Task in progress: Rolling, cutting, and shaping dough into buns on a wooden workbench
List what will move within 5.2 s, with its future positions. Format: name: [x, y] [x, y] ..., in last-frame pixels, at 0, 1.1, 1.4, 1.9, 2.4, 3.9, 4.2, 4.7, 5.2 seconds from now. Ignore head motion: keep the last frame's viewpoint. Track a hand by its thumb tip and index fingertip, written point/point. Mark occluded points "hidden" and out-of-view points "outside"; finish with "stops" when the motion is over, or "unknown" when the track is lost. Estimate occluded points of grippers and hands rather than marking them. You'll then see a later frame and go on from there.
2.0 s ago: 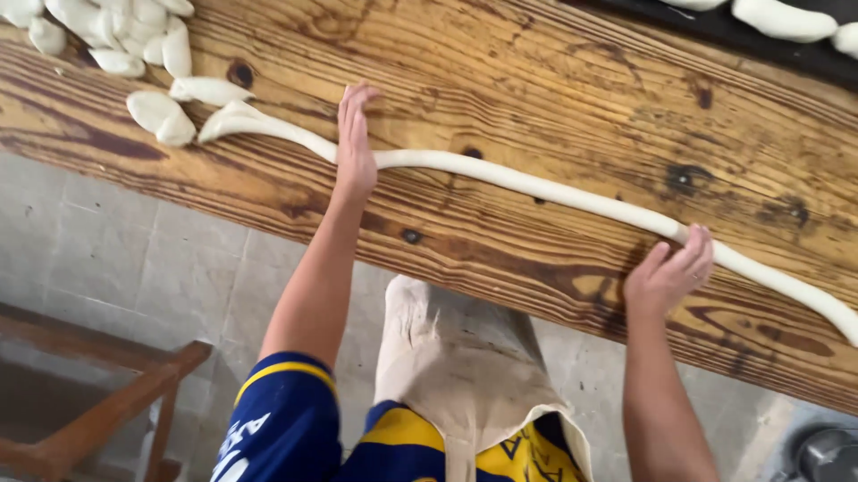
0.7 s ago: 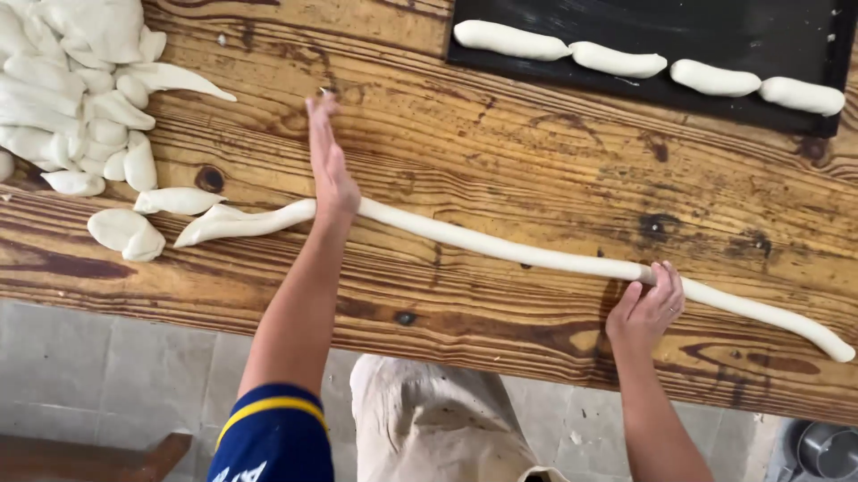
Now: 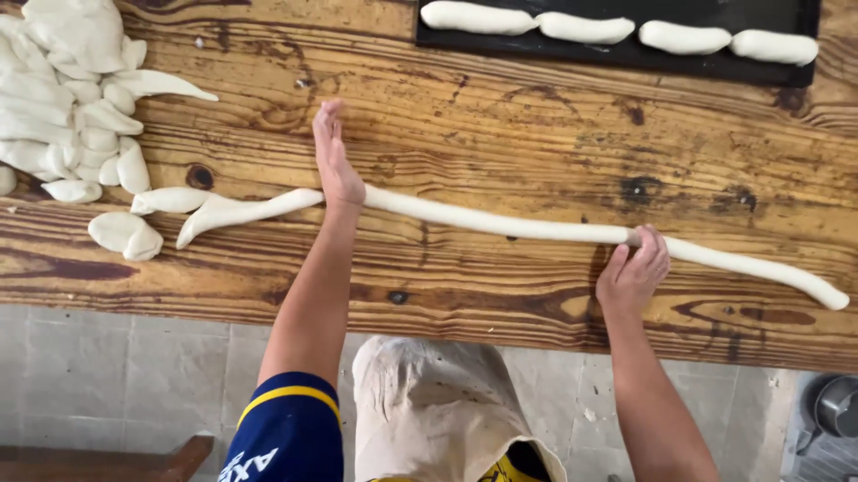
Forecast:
long dough rope: [530, 229] [547, 222] [597, 232] [609, 235] [615, 234] [622, 190] [619, 162] [615, 181] [608, 190]
left hand: [332, 140]/[334, 104] [384, 221]/[389, 200] [381, 222]/[373, 187] [445, 241]/[453, 203] [506, 220]/[518, 187] [523, 141]/[525, 106] [525, 82]/[529, 52] [520, 136]/[523, 104] [517, 155]/[524, 129]
right hand: [624, 243]/[640, 226] [545, 235]/[555, 210] [541, 239]/[556, 213] [568, 264]/[574, 238] [588, 224]/[579, 190] [594, 152]/[579, 127] [600, 100]/[586, 75] [591, 144]/[570, 124] [594, 156]/[571, 136]

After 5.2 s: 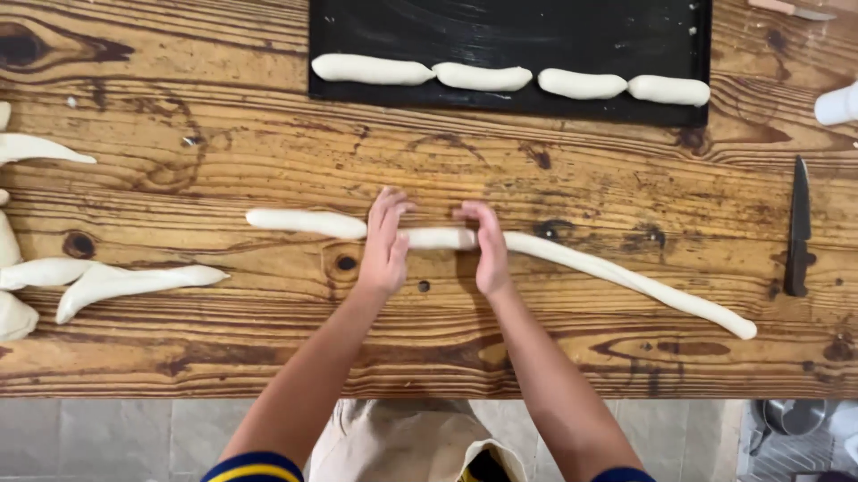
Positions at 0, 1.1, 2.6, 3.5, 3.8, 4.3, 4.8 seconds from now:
long dough rope: [512, 242] [517, 202] [632, 282] [632, 282] [637, 283] [660, 235] [641, 256]
left hand: [404, 223]/[415, 192] [419, 233]/[411, 191] [262, 262]/[241, 244] [583, 303]/[594, 277] [658, 277]/[669, 261] [706, 184]/[713, 165] [671, 245]/[673, 219]
right hand: [484, 218]/[465, 195] [493, 154]/[483, 132] [462, 321]/[459, 296] [648, 333]/[650, 310] [698, 291]/[692, 265] [736, 200]/[720, 178] [720, 253]/[696, 227]

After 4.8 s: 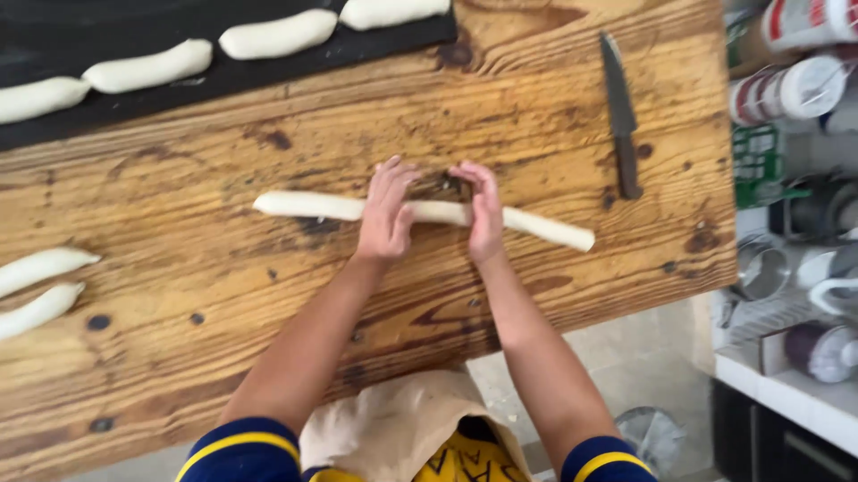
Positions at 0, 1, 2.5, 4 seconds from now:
long dough rope: [432, 212] [431, 199] [433, 169] hidden
left hand: [410, 205]/[422, 168] [406, 166]/[417, 122] [396, 130]/[399, 92] [464, 296]/[452, 270]
right hand: [483, 193]/[464, 166] [465, 182]/[459, 146] [481, 120]/[477, 90] [558, 240]/[550, 223]

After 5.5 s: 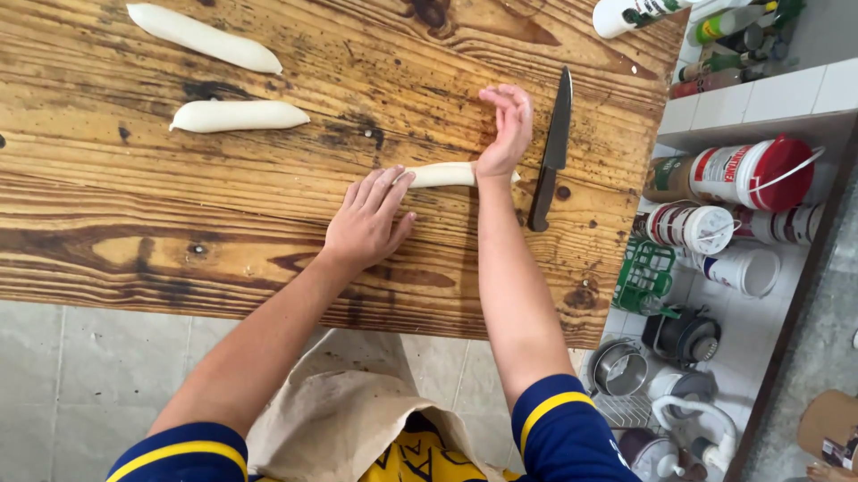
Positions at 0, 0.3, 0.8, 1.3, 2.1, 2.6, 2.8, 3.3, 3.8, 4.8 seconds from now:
short dough roll: [442, 174] [434, 200] [429, 148] [432, 163] [429, 174] [432, 182] [430, 192] [376, 189] [372, 247] outside
tiny dough scrap: hidden hidden [520, 154] [524, 165] [520, 148] [502, 232] [507, 223] stops
left hand: [414, 214]/[410, 174] [407, 210]/[407, 175] [399, 212]/[400, 175] [394, 209]/[400, 179] [397, 206]/[397, 180] [416, 208]/[408, 158] [388, 207]/[405, 186] [382, 200]/[363, 145] [363, 271]/[359, 235] outside
right hand: [516, 110]/[492, 92] [500, 183]/[474, 161] [505, 88]/[490, 67] [507, 105]/[488, 88] [484, 98]/[477, 79] [433, 210]/[454, 176] [441, 205]/[447, 180] [379, 196]/[385, 149] [380, 277]/[387, 240] outside

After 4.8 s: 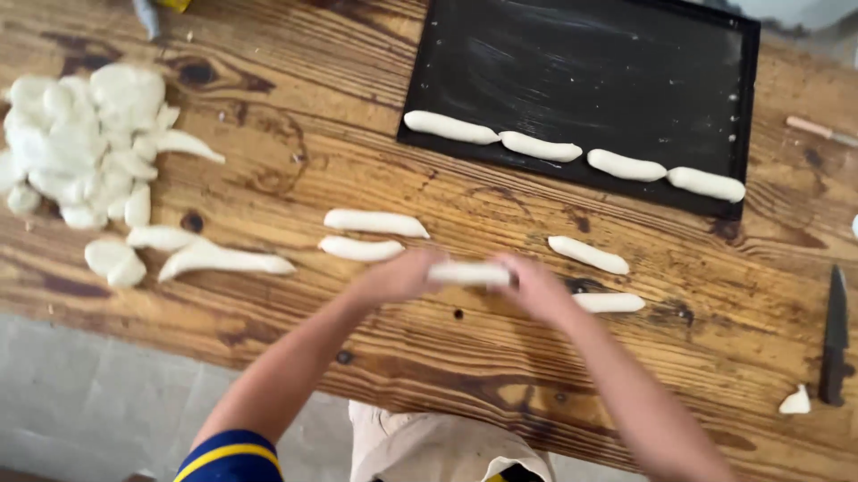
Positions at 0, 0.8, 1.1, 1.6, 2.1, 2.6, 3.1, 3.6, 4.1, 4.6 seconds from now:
short dough roll: [469, 273] [453, 100] [450, 93] stops
curved dough roll: [362, 249] [362, 249] [362, 249] [364, 248] [377, 282] [383, 262] [396, 258] [457, 61] stops
left hand: [444, 284]/[447, 276] [423, 101]/[429, 85] [411, 90]/[416, 68] [344, 202]/[347, 183] [360, 292]/[366, 267] [380, 267]/[369, 227] [382, 257]/[385, 246] [427, 58]/[439, 45] [421, 57]/[420, 26] [359, 236]/[360, 203]
right hand: [494, 288]/[484, 272] [475, 107]/[478, 88] [483, 110]/[486, 89] [420, 229]/[419, 206] [385, 287]/[370, 264] [380, 271]/[385, 230] [409, 245]/[407, 234] [475, 68]/[475, 49] [483, 73]/[486, 49] [385, 233]/[386, 200]

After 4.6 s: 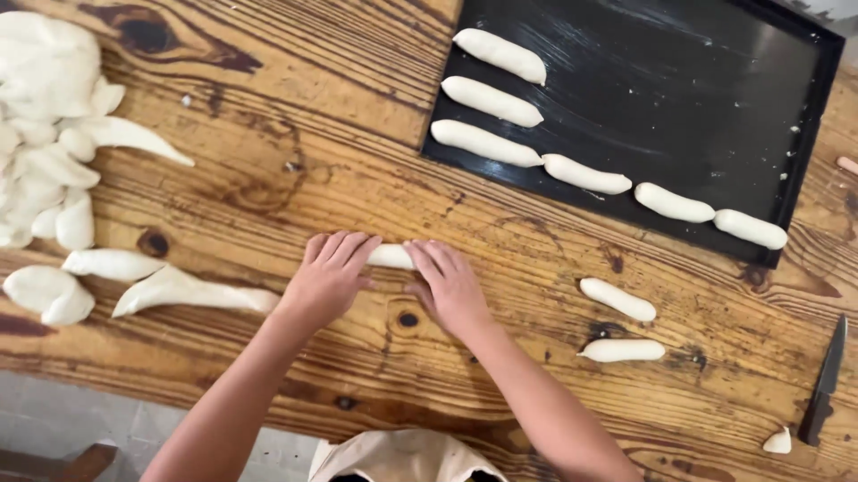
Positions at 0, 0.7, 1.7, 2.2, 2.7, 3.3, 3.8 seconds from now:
dough roll with pointed tip: [390, 256] [411, 296] [442, 216] [518, 21] stops
tapered dough roll: [618, 299] [618, 299] [618, 299] [618, 299] [618, 299] [601, 302] [511, 340]
left hand: [373, 283]/[376, 243] [385, 317]/[377, 275] [412, 237]/[420, 211] unknown
right hand: [407, 285]/[410, 245] [421, 327]/[448, 288] [481, 231]/[480, 207] [543, 27]/[565, 33] [602, 71]/[609, 44] [605, 315]/[613, 294] [497, 341]/[523, 306]

